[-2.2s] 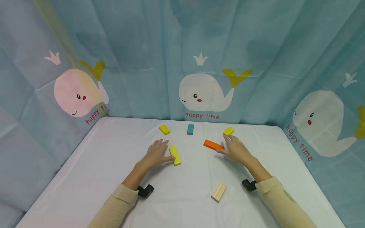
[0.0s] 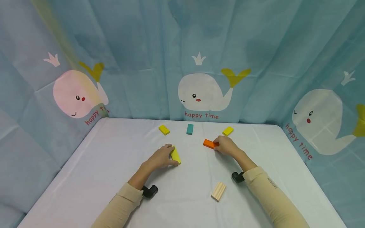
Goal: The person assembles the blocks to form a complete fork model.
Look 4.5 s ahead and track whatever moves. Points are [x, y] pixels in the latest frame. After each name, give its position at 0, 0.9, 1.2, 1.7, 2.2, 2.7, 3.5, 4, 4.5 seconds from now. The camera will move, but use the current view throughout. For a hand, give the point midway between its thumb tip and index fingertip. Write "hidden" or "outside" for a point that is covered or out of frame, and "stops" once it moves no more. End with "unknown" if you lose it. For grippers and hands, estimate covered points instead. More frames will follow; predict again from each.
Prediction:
long yellow block: [175, 155] [175, 155] [175, 155] [186, 156] [190, 157] [194, 161] [196, 162] [195, 162] hidden
left hand: [173, 157] [173, 158] [173, 156] [184, 158] [189, 159] [193, 163] [195, 165] [195, 166] unknown

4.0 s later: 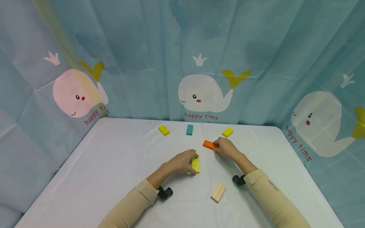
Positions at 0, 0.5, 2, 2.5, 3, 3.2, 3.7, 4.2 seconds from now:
long orange block: [212, 146] [213, 146] [208, 145] [205, 145] [201, 145] [200, 145] [197, 147] [196, 148]
right hand: [210, 148] [211, 148] [207, 147] [203, 147] [198, 147] [197, 147] [194, 149] [192, 150]

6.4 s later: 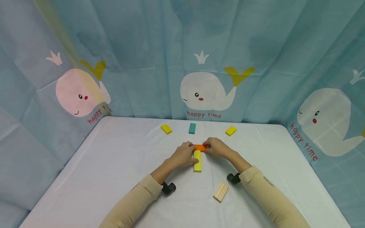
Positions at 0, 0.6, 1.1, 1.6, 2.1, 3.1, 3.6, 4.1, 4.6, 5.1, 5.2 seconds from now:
natural wood block: [221, 192] [221, 192] [221, 192] [221, 192] [221, 192] [221, 191] [221, 192] [218, 191] [213, 187] [206, 184] [205, 183]
right hand: [200, 149] [206, 151] [212, 162] [213, 177] [214, 190] [215, 197] [214, 197] [211, 194] [206, 190] [200, 187] [199, 186]

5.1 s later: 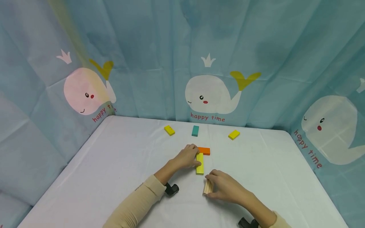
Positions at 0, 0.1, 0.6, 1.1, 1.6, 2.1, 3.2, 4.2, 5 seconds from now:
natural wood block: [209, 187] [207, 186] [204, 184] [202, 185] [200, 183] stops
right hand: [203, 189] [202, 189] [198, 186] [196, 187] [194, 187] [194, 187] [198, 186] [205, 170] [222, 139]

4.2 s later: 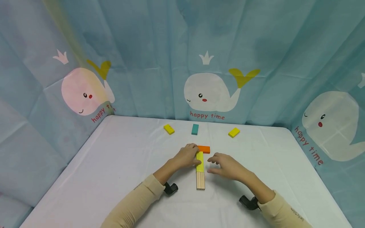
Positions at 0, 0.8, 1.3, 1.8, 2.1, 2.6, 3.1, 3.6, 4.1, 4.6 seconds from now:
short yellow block: [234, 132] [234, 132] [234, 132] [234, 132] [234, 132] [234, 132] [234, 132] [229, 134] [224, 136] [217, 137]
left hand: [197, 158] [197, 160] [197, 160] [197, 160] [197, 159] [200, 166] stops
right hand: [205, 169] [222, 138] [229, 130] [229, 133] [230, 134] [230, 134] [230, 134] [225, 135] [220, 138] [212, 140]

